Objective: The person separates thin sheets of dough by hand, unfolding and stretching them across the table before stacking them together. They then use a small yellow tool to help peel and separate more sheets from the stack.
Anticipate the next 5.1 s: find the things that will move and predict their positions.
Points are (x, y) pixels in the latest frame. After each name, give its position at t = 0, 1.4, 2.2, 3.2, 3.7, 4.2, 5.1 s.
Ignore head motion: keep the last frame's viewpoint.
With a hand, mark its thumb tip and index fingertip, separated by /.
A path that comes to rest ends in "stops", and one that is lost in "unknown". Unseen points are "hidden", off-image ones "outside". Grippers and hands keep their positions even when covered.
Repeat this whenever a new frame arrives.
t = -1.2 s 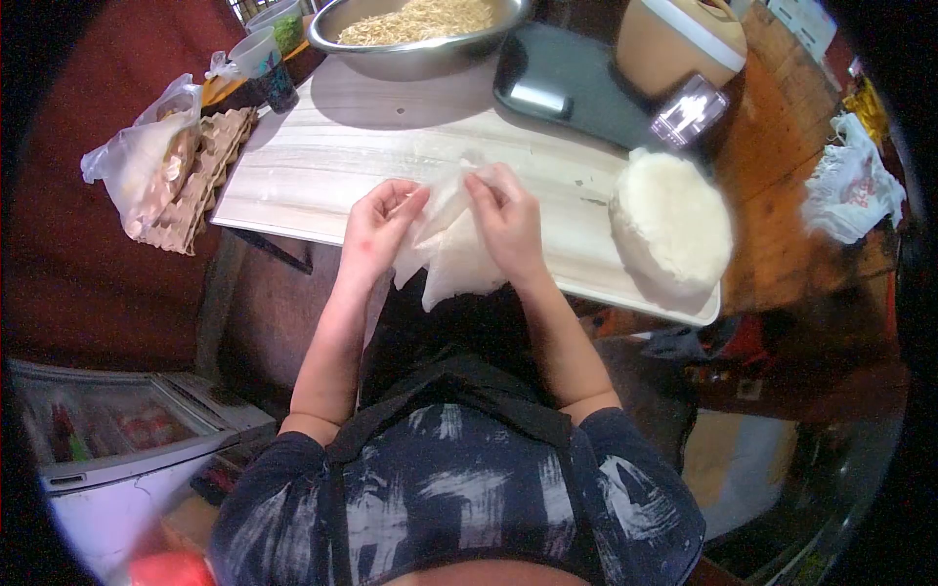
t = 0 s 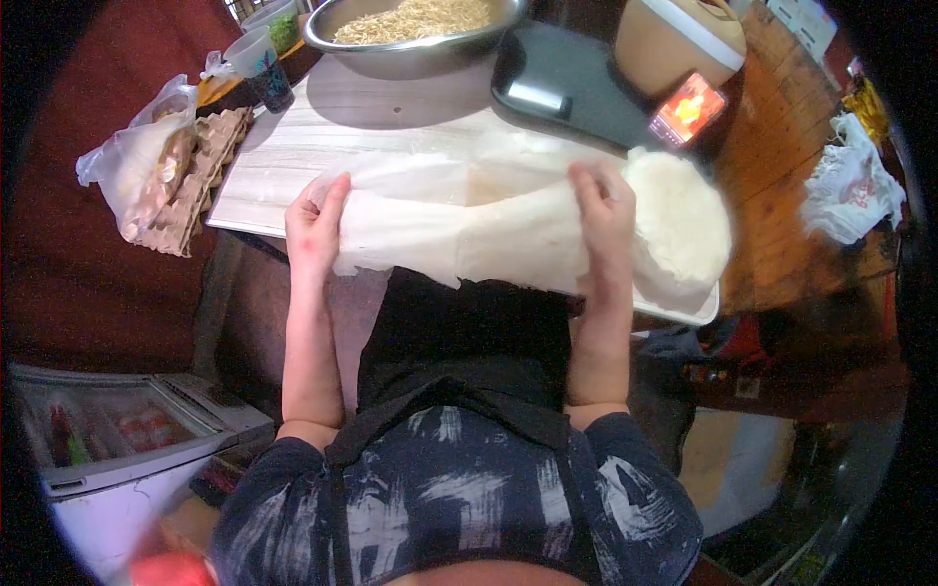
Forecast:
thin translucent dough sheet: (528, 227) (526, 213) (556, 239) (683, 169) (681, 210) (668, 214) (687, 216)
thin translucent dough sheet: (399, 217) (411, 193) (412, 207) (434, 212) (433, 216) (450, 216) (549, 238)
left hand: (343, 174)/(352, 176) (416, 263)/(420, 232) (395, 263)/(403, 253) (398, 263)/(402, 252) (398, 263)/(404, 251) (405, 255)/(415, 244) (507, 167)/(506, 157)
right hand: (573, 163)/(567, 164) (493, 281)/(495, 258) (605, 196)/(607, 192) (710, 78)/(714, 72) (723, 172)/(722, 179) (715, 201)/(723, 187) (560, 198)/(552, 187)

